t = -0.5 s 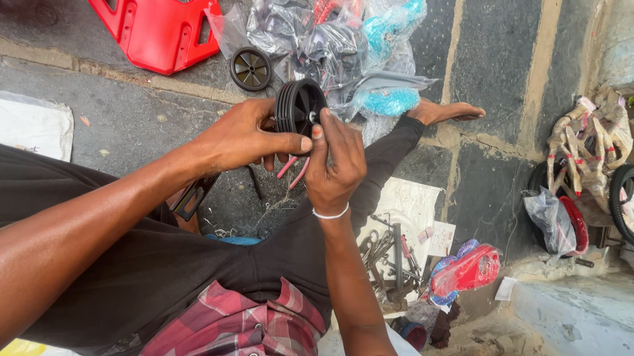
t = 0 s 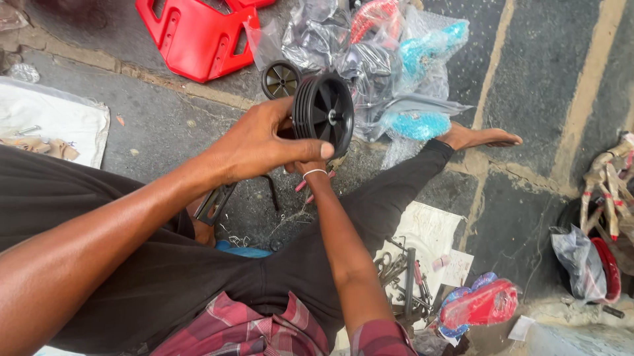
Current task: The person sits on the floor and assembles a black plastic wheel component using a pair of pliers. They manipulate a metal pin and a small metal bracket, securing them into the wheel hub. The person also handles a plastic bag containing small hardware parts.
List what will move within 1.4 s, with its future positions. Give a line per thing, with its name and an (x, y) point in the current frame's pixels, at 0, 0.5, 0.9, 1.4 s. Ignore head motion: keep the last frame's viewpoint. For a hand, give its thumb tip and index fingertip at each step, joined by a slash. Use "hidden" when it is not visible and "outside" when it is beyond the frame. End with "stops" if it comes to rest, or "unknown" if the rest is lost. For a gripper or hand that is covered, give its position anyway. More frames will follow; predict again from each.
black plastic wheel with metal axle pin: (323, 116) (312, 124) (320, 138) (323, 141)
small metal washer: hidden (357, 108) (351, 120) hidden
left hand: (327, 149)/(317, 127) (316, 163)/(301, 130) (319, 179)/(293, 146) (322, 183)/(298, 148)
right hand: (300, 148)/(302, 145) (370, 123)/(370, 114) (351, 141)/(357, 117) (349, 147)/(351, 121)

